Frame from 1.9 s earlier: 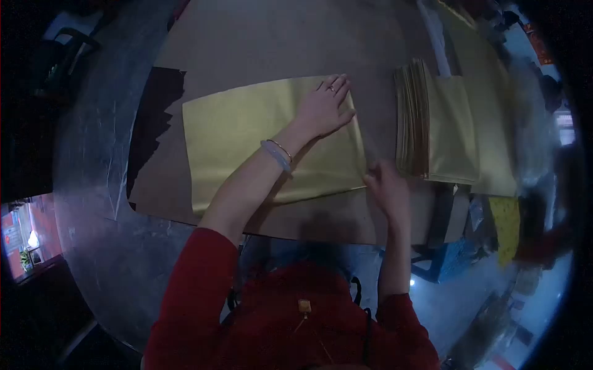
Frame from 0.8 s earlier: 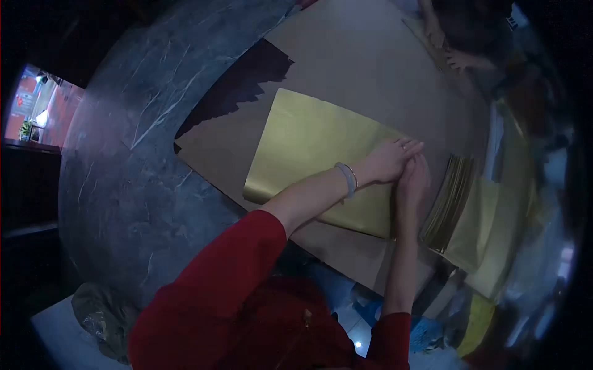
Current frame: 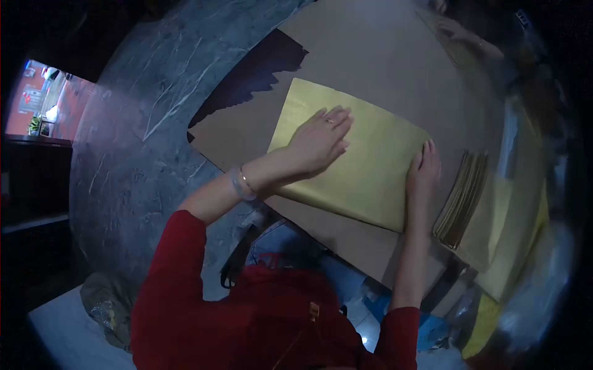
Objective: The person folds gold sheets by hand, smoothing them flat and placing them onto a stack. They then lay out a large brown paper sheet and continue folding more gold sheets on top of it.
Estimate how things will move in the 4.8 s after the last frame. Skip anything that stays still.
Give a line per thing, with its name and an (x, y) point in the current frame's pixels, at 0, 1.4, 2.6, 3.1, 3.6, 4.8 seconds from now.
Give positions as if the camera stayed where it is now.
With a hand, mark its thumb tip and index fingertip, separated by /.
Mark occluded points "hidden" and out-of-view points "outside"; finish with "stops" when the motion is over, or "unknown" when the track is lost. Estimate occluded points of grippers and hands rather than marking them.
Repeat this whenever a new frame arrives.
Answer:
left hand: (345, 145)/(349, 120) (320, 135)/(316, 104) (342, 113)/(332, 86) (343, 116)/(332, 90) (344, 102)/(334, 88) (340, 101)/(336, 87)

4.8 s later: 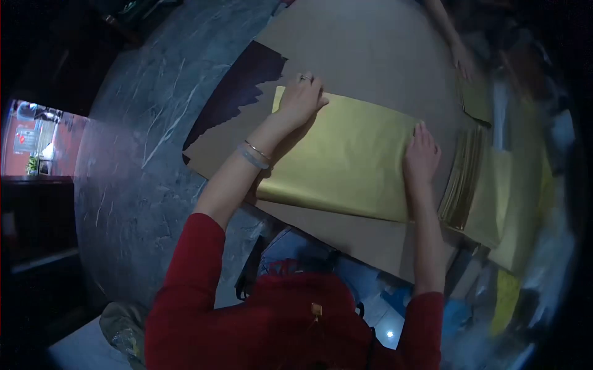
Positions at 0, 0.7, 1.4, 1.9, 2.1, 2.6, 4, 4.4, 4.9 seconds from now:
left hand: (325, 101)/(318, 88) (357, 131)/(343, 101) (358, 132)/(344, 100) (358, 131)/(344, 99) (358, 132)/(344, 100) (357, 130)/(344, 98) (351, 127)/(340, 100) (351, 125)/(340, 100) (376, 168)/(377, 158)
right hand: (413, 139)/(419, 126) (414, 140)/(419, 127) (398, 147)/(405, 131) (407, 154)/(417, 137) (411, 161)/(420, 145) (410, 182)/(415, 164) (407, 156)/(413, 143) (400, 161)/(411, 142) (400, 159)/(410, 142)

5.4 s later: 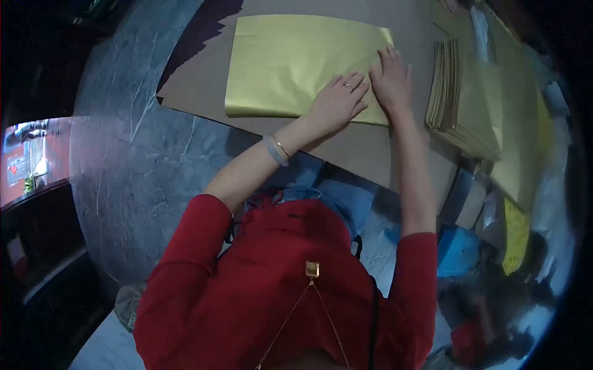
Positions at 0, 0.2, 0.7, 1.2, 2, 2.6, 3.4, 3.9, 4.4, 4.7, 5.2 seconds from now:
gold foil paper sheet: (308, 68) (309, 68) (308, 68) (310, 66) (310, 67) (317, 68) (320, 69) (315, 69) (309, 63) (309, 62) (316, 61)
left hand: (365, 105)/(366, 84) (356, 105)/(355, 82) (306, 93)/(291, 68) (298, 95)/(272, 67) (289, 99)/(260, 68) (291, 100)/(261, 67) (289, 99)/(263, 67) (291, 99)/(263, 68) (283, 99)/(260, 68) (289, 98)/(260, 67) (288, 98)/(262, 66)
right hand: (372, 66)/(382, 49) (373, 67)/(382, 50) (373, 65)/(382, 49) (374, 65)/(382, 50) (373, 65)/(385, 49) (385, 44)/(397, 34) (299, 82)/(314, 54) (375, 91)/(393, 72) (274, 87)/(280, 60) (332, 88)/(342, 66) (353, 82)/(352, 60)

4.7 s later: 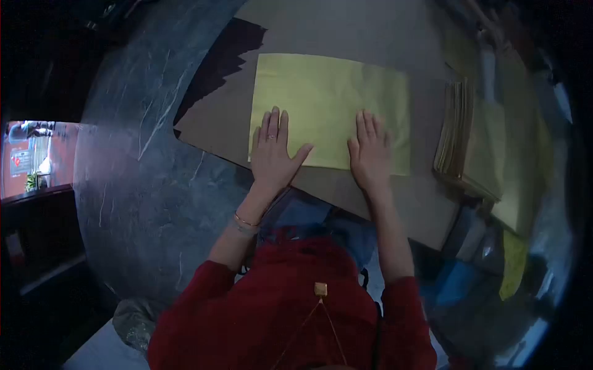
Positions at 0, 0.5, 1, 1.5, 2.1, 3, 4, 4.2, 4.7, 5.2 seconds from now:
gold foil paper sheet: (331, 111) (338, 110) (333, 113) (340, 116) (351, 165) (342, 164) (344, 167) (347, 161) (352, 142) (353, 144)
left hand: (310, 147)/(284, 112) (308, 146)/(285, 112) (309, 147)/(283, 113) (292, 139)/(281, 103) (306, 199)/(333, 188) (303, 200)/(326, 187) (281, 180)/(305, 161) (281, 182)/(303, 164) (296, 158)/(286, 155) (292, 155)/(277, 162)
right hand: (351, 138)/(361, 115) (371, 132)/(371, 109) (395, 77)/(402, 69) (409, 99)/(416, 93) (405, 219)/(404, 208) (286, 88)/(278, 68) (393, 195)/(380, 178) (389, 199)/(385, 184) (400, 176)/(398, 181) (397, 174)/(399, 186)

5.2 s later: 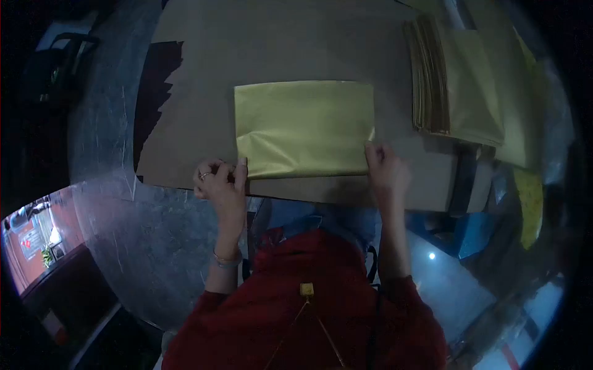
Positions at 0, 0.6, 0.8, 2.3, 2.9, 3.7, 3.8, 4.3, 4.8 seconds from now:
left hand: (244, 163)/(234, 175) (243, 163)/(233, 173) (247, 158)/(234, 149) unknown
right hand: (368, 145)/(376, 156) (367, 145)/(375, 156) (368, 143)/(376, 155) (369, 146)/(379, 157) (369, 145)/(378, 152) (316, 104)/(316, 82) (316, 105)/(316, 82) (316, 102)/(314, 80) (318, 101)/(316, 81)

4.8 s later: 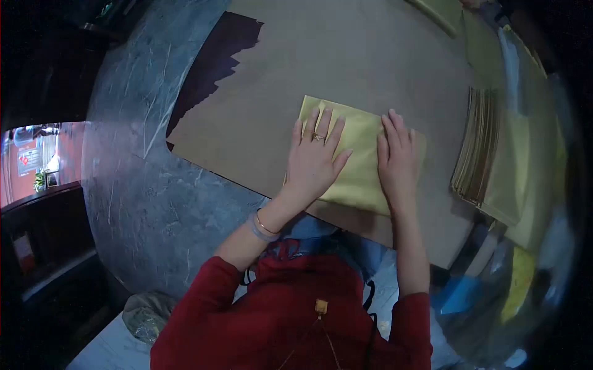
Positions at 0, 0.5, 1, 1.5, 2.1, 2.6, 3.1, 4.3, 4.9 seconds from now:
gold foil paper sheet: (358, 157) (358, 158) (360, 158) (357, 156) (361, 161) (361, 162) (345, 161) (350, 160) (355, 158)
left hand: (348, 151)/(342, 118) (354, 155)/(349, 118) (354, 153)/(348, 117) (345, 147)/(338, 113) (353, 149)/(332, 108) (350, 149)/(331, 104) (285, 191)/(277, 183) (287, 185)/(269, 183) (342, 150)/(331, 115)
right hand: (381, 137)/(386, 118) (354, 156)/(360, 126) (377, 153)/(390, 129) (379, 144)/(390, 121) (403, 143)/(425, 128) (402, 147)/(415, 127) stops

